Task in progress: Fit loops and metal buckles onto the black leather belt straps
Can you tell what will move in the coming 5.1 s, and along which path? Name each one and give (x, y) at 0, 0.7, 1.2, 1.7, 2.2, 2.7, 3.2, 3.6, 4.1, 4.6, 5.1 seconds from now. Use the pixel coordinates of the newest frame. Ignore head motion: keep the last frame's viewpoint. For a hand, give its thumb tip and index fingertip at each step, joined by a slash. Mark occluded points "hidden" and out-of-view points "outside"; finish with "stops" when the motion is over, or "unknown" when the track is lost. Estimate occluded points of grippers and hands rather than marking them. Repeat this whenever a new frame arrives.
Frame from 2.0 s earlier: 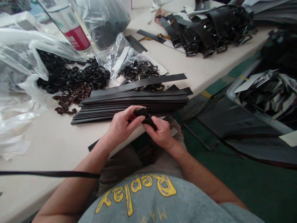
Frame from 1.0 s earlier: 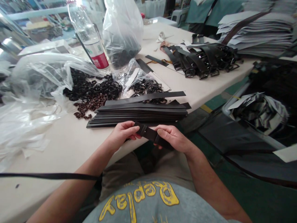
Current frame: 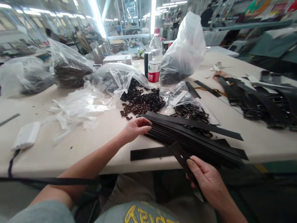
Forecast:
black leather belt strap: (184, 160) (167, 146) (163, 146) (162, 143) (165, 140) (164, 142) (162, 142) (161, 142) (161, 142) (168, 139) (161, 136)
black leather belt strap: (195, 124) (195, 124) (195, 124) (195, 124) (195, 124) (195, 124) (193, 130) (196, 129) (190, 134) stops
dark metal buckle: hidden hidden hidden hidden hidden hidden hidden hidden (177, 113) (169, 109) (163, 120)
dark metal buckle: (149, 125) (135, 123) stops
left hand: (152, 128)/(151, 126) (161, 140)/(155, 145) (159, 136)/(153, 142) (161, 140)/(157, 145) (156, 129)/(156, 134) (167, 117)/(168, 117) (172, 124)/(170, 127) (173, 122)/(168, 125) (177, 121)/(174, 118) (175, 108)/(167, 111) (163, 120)/(163, 119)
right hand: (185, 159)/(186, 170) (166, 149)/(169, 152) (157, 146)/(161, 144) (161, 145)/(162, 150) (165, 145)/(164, 149) (163, 144)/(164, 151) (161, 146)/(163, 151) (161, 146)/(163, 152) (160, 147)/(163, 153) (167, 143)/(167, 150) (158, 138)/(159, 154)

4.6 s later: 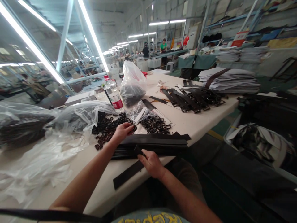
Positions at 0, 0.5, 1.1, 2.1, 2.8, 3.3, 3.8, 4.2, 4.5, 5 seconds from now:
black leather belt strap: (139, 151) (128, 152) (130, 147) (131, 151) (130, 156) (130, 158) (132, 161) (133, 159) stops
dark metal buckle: (133, 127) (130, 138) (125, 140) (131, 147) (135, 157) (132, 158) stops
left hand: (136, 126)/(133, 129) (129, 138)/(130, 137) (120, 138)/(122, 137) (127, 156)/(130, 149) (131, 158)/(132, 150) (129, 161)/(130, 153) (131, 164)/(131, 152) (129, 160)/(129, 154) (129, 160)/(130, 154) (130, 159)/(131, 156)
right hand: (139, 155)/(142, 161) (125, 155)/(132, 167) (127, 148)/(130, 160) (127, 151)/(130, 163) (129, 162)/(130, 161) (127, 165)/(130, 167) (131, 158)/(135, 167) (131, 164)/(133, 169) (133, 166)/(133, 169) (129, 163)/(133, 168)

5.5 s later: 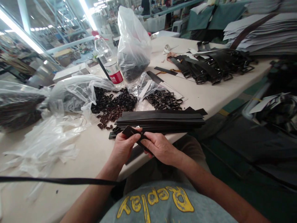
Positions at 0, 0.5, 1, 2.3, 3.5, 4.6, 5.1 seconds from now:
black leather belt strap: (139, 138) (140, 135) (141, 133) (146, 137) (144, 133) (144, 134) (145, 136)
dark metal buckle: (140, 135) (140, 132) (144, 134) (144, 139) (146, 139) (145, 140) (145, 141)
left hand: (141, 136)/(139, 131) (138, 131)/(137, 126) (137, 134)/(138, 130) (143, 133)/(141, 138) (142, 137)/(139, 134) (142, 137)/(139, 136) (141, 139)/(139, 137)
right hand: (140, 140)/(142, 146) (141, 140)/(146, 147) (144, 137)/(146, 144) (144, 141)/(151, 147) (146, 138)/(148, 144) (144, 139)/(144, 145) (145, 139)/(145, 146)

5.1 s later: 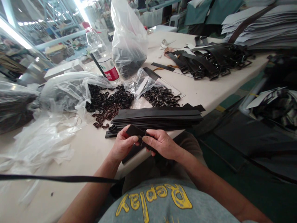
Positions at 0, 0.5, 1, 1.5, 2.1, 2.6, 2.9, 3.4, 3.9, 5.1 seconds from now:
left hand: (138, 138)/(135, 135) (140, 136)/(136, 136) (141, 133)/(139, 135) (141, 133)/(140, 134) (143, 134)/(141, 134) (144, 131)/(143, 131) (143, 130)/(139, 134) (142, 133)/(138, 135) (146, 136)/(141, 139) (140, 132)/(139, 132)
right hand: (141, 138)/(142, 145) (141, 139)/(141, 146) (143, 138)/(148, 145) (143, 139)/(149, 145) (144, 139)/(151, 145) (146, 136)/(151, 142) (145, 136)/(153, 142) (144, 139)/(152, 144) (144, 138)/(149, 143) (145, 137)/(146, 140)

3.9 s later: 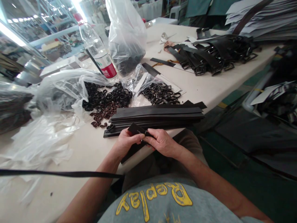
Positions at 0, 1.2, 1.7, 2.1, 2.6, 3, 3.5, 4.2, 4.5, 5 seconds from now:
left hand: (144, 135)/(139, 139) (138, 132)/(138, 132) (138, 133)/(138, 132) (140, 134)/(139, 132) (141, 134)/(139, 132) (141, 135)/(139, 132) (142, 140)/(136, 138) (143, 133)/(138, 133) (143, 132)/(137, 132) (141, 130)/(136, 128)

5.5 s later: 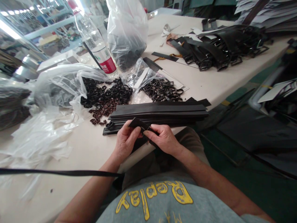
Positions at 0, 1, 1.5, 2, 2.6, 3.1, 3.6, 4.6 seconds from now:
black leather belt strap: (146, 128) (146, 129) (147, 129) (147, 129) (146, 130) (146, 134) (145, 130) (143, 113)
dark metal buckle: (145, 130) (143, 129) (144, 129) (144, 129) (145, 130) (145, 133) (139, 127) (133, 127)
left hand: (140, 127)/(139, 127) (128, 123)/(141, 125) (130, 124)/(139, 126) (130, 124)/(138, 127) (127, 125)/(140, 128) (143, 135)/(146, 125) (137, 126)/(136, 131) (134, 129)/(136, 132)
right hand: (144, 132)/(150, 140) (143, 131)/(148, 138) (144, 131)/(150, 138) (143, 132)/(149, 139) (143, 134)/(150, 140) (143, 134)/(144, 140) (144, 134)/(149, 140) (146, 100)/(145, 105)

